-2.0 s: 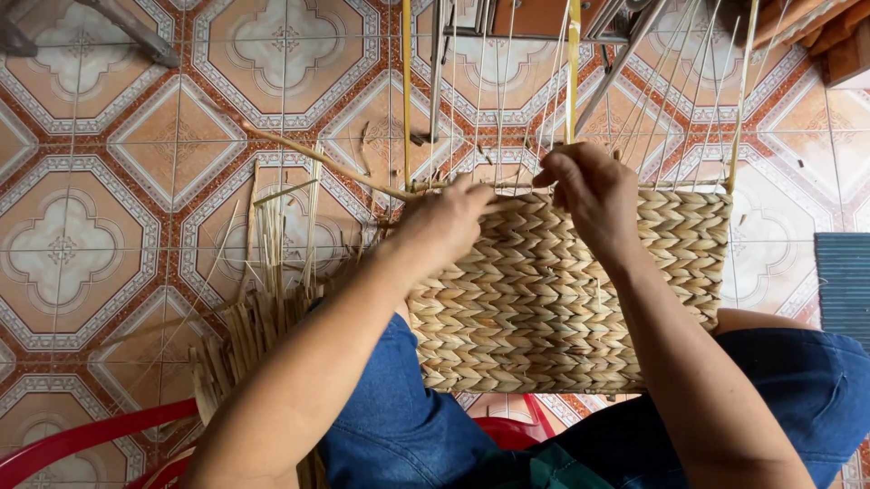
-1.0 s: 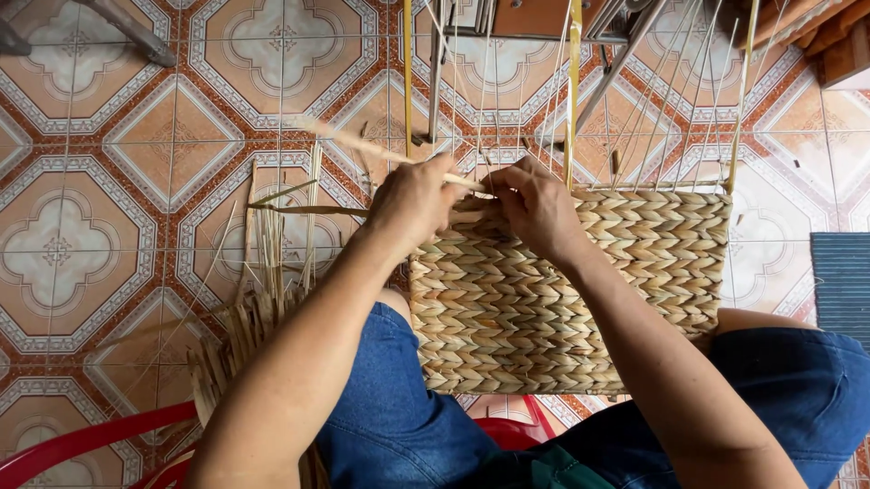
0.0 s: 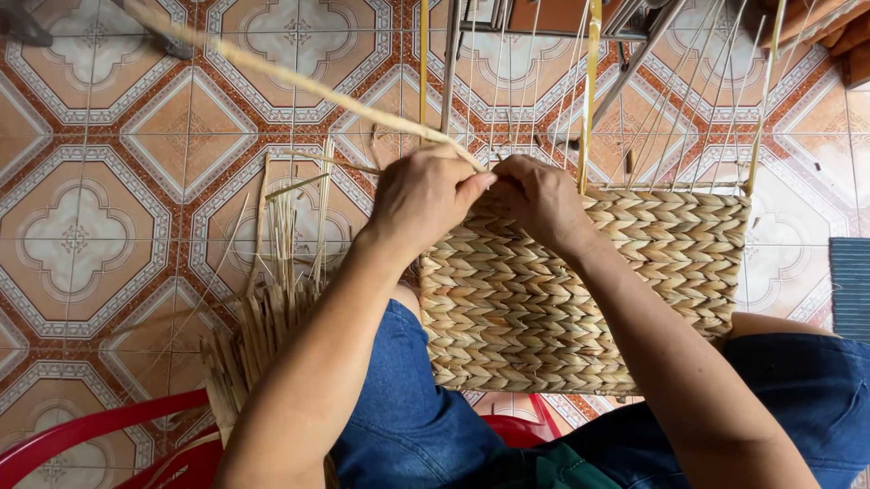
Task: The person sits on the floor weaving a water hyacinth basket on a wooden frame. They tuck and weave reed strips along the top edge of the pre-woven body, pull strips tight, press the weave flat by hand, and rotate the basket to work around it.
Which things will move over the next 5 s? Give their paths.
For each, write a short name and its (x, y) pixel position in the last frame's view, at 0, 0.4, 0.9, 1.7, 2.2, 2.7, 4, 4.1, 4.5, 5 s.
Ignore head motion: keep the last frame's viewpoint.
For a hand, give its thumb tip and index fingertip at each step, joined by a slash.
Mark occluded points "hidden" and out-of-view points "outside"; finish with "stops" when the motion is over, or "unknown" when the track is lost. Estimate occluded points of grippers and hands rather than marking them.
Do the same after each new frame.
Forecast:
long water hyacinth strip: (313, 87) (583, 78) (435, 238) (312, 203) (321, 228) (325, 255) (467, 79) (436, 69) (309, 183) (335, 208)
short water hyacinth strip: (333, 163) (473, 198) (462, 182) hidden hidden (333, 181) (439, 190) (435, 195) (417, 211) (416, 183)
left hand: (490, 182)/(477, 173) (487, 131)/(488, 167) (452, 205)/(441, 196) (481, 173)/(450, 169) (477, 178)/(475, 183) (426, 191)/(416, 196) (456, 143)/(452, 151) (463, 158)/(459, 167) (424, 176)/(415, 185) (420, 203)/(420, 175)
right hand: (495, 181)/(501, 178) (509, 178)/(504, 179) (490, 184)/(494, 184) (477, 179)/(485, 181) (485, 172)/(486, 170) (477, 175)/(481, 172) (475, 171)/(473, 169) (466, 170)/(466, 164) (453, 173)/(461, 169) (464, 160)/(459, 153)

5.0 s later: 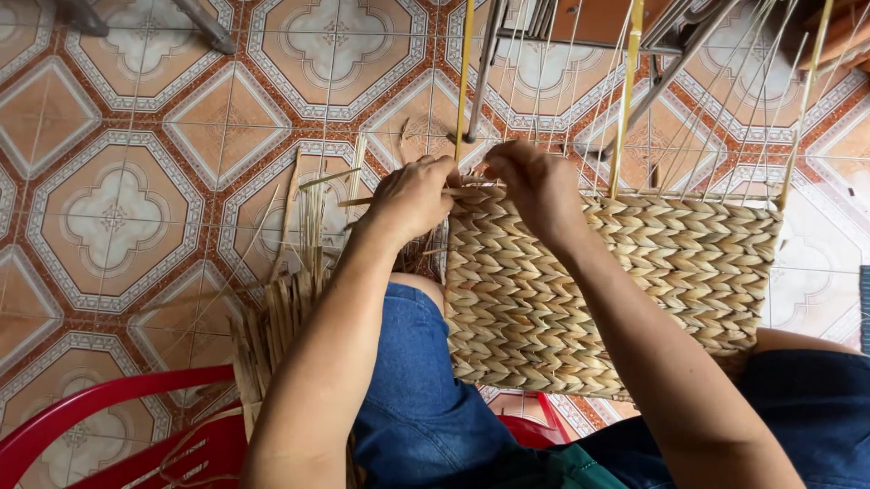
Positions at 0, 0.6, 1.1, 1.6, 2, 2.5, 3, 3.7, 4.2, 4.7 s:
long water hyacinth strip: (364, 201) (471, 121) (441, 191) (423, 233) (416, 238) (420, 237) (426, 227) (407, 221) (452, 198) (454, 139)
short water hyacinth strip: (446, 182) (451, 140) (470, 182) hidden hidden hidden (453, 195) (397, 173) (433, 145) (418, 165)
left hand: (445, 203)/(447, 175) (451, 194)/(431, 186) (454, 197)/(454, 189) (458, 202)/(468, 200) (445, 199)/(455, 201) (441, 178)/(459, 179) (436, 188)/(438, 181) (353, 163)/(337, 146) (442, 200)/(441, 192) (446, 199)/(447, 194)
right hand: (493, 162)/(488, 156) (467, 156)/(458, 149) (483, 184)/(506, 188) (466, 188)/(497, 200) (462, 184)/(476, 189) (454, 202)/(471, 187) (467, 170)/(461, 162) (441, 189)/(449, 185) (443, 172)/(459, 173) (463, 139)/(472, 139)

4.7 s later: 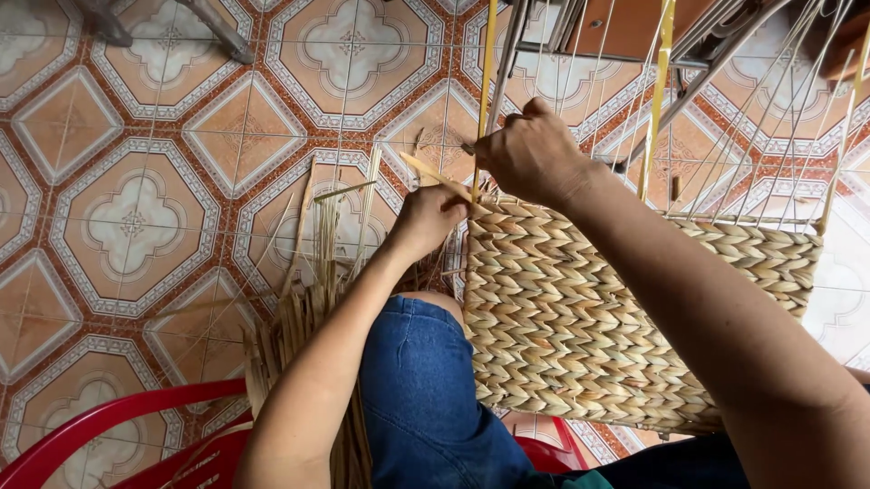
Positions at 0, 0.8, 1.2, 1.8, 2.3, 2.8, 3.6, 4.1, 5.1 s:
woven water hyacinth panel on yellow frame: (636, 295) (630, 300) (628, 298) (634, 296) (633, 292) (635, 285) (645, 290) (657, 294) (655, 285)
long water hyacinth strip: (472, 149) (498, 204) (492, 206) hidden hidden (497, 192) (549, 268) (577, 276) (595, 264)
short water hyacinth strip: (435, 175) (414, 181) (408, 181) (419, 178) (417, 181) (415, 175) (434, 165) stops
left hand: (462, 209)/(463, 204) (491, 217)/(491, 212) (482, 217)/(482, 201) (475, 203)/(482, 204) (468, 193)/(482, 202) (468, 192)/(476, 203) (502, 206)/(514, 209) (531, 217)/(547, 219) (513, 259)/(525, 246)
right hand: (482, 150)/(490, 150) (523, 196)/(542, 194) (521, 195)/(522, 188) (478, 199)/(497, 191) (490, 193)/(510, 188) (510, 208)/(538, 189) (582, 309)/(586, 253) (576, 258)/(583, 207) (559, 285)/(569, 246)

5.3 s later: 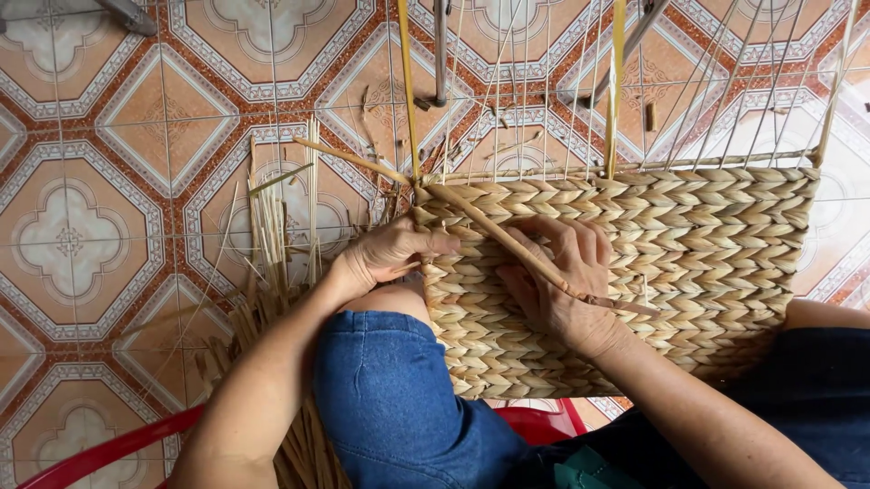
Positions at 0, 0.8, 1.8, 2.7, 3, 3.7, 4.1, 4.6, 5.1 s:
woven water hyacinth panel on yellow frame: (609, 258) (611, 265) (601, 253) (556, 230) (583, 234) (589, 222) (586, 230) (609, 270) (548, 288)
left hand: (454, 250)/(473, 227) (448, 201)/(464, 201) (538, 179)/(553, 189) (555, 213)/(556, 210) (640, 290)/(665, 199) (650, 260)/(661, 163) (655, 266)/(661, 168) (407, 183)/(373, 218) (352, 213)/(355, 202)
right hand: (506, 271)/(510, 225) (493, 258)/(502, 201) (644, 262)/(666, 202) (700, 140)/(666, 139) (681, 144)/(648, 141) (687, 173)/(643, 162) (716, 177)/(658, 162) (854, 120)/(760, 150) (749, 201)/(720, 197)

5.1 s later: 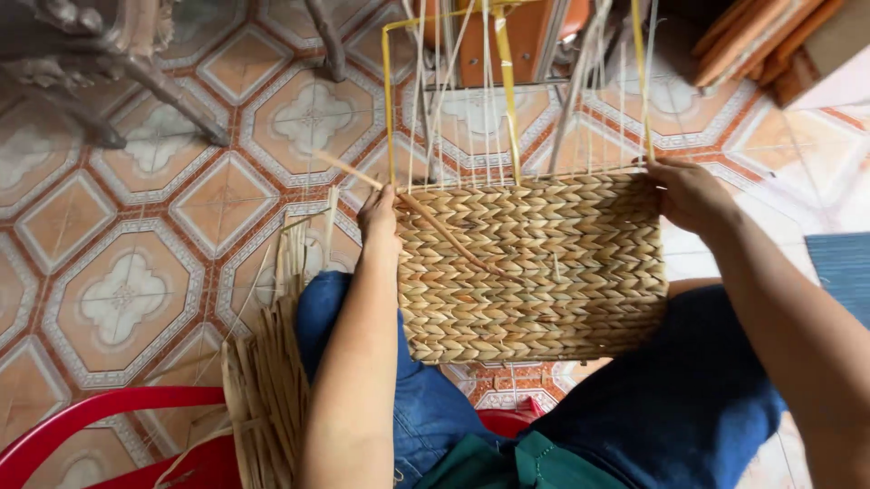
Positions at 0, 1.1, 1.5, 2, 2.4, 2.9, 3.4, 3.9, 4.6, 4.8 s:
woven water hyacinth panel on yellow frame: (526, 238) (513, 178) (511, 172) (516, 165) (521, 156) (520, 147) (522, 141) (520, 151) (533, 179) (523, 174)
left hand: (387, 185)/(390, 182) (376, 166)/(384, 161) (381, 166)/(384, 162) (383, 167)/(387, 165) (389, 159)/(394, 157) (391, 151)/(397, 151) (390, 149)/(397, 149) (388, 144)/(396, 141) (391, 162)/(400, 161) (391, 164)/(395, 163)
right hand: (653, 159)/(637, 163) (643, 126)/(633, 117) (639, 125)/(626, 122) outside outside outside outside (685, 19)/outside (654, 186)/(645, 195) (642, 177)/(665, 158)

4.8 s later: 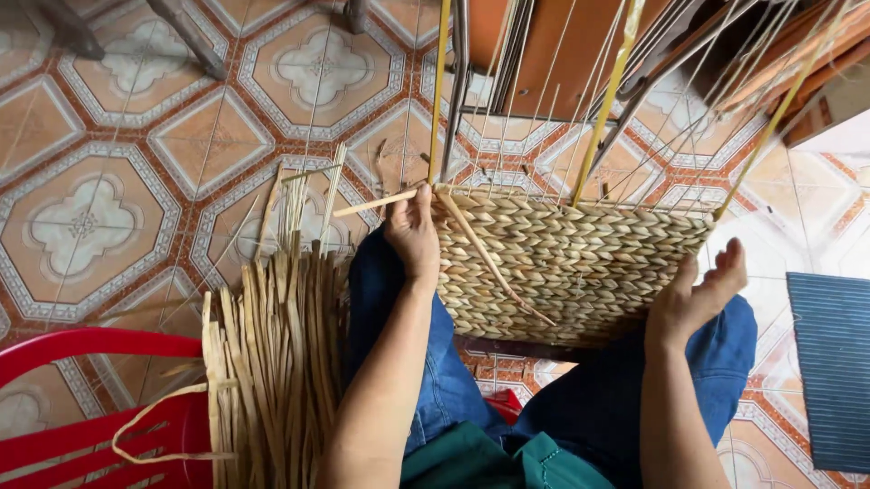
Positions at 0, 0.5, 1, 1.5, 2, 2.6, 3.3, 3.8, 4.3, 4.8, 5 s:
woven water hyacinth panel on yellow frame: (567, 231) (577, 234) (579, 233) (578, 234) (584, 233) (580, 230) (584, 233) stops
long water hyacinth strip: (489, 264) (489, 264) (489, 264) (499, 267) (504, 192) (529, 196) (511, 198) (506, 199) (506, 194) (520, 200) (512, 201)
short water hyacinth strip: (375, 204) (444, 189) (476, 186) (480, 194) hidden hidden (497, 209) hidden hidden hidden hidden
left hand: (423, 190)/(425, 187) (436, 198)/(441, 187) (458, 190)/(460, 181) (448, 182)/(451, 182) (477, 191)/(479, 189) (483, 184)/(481, 179) (477, 183)/(469, 172) (492, 199)/(494, 187) (495, 188)/(495, 187) (510, 191)/(514, 183) (506, 195)/(509, 187)
right hand: (689, 260)/(717, 248) (468, 189)/(466, 158) (477, 194)/(479, 179) (501, 206)/(511, 206) (512, 205)/(514, 195) (492, 211)/(490, 204) (526, 212)/(540, 202) (524, 200)/(525, 195) (501, 208)/(509, 199) (530, 202)/(540, 192) (519, 208)/(535, 196)

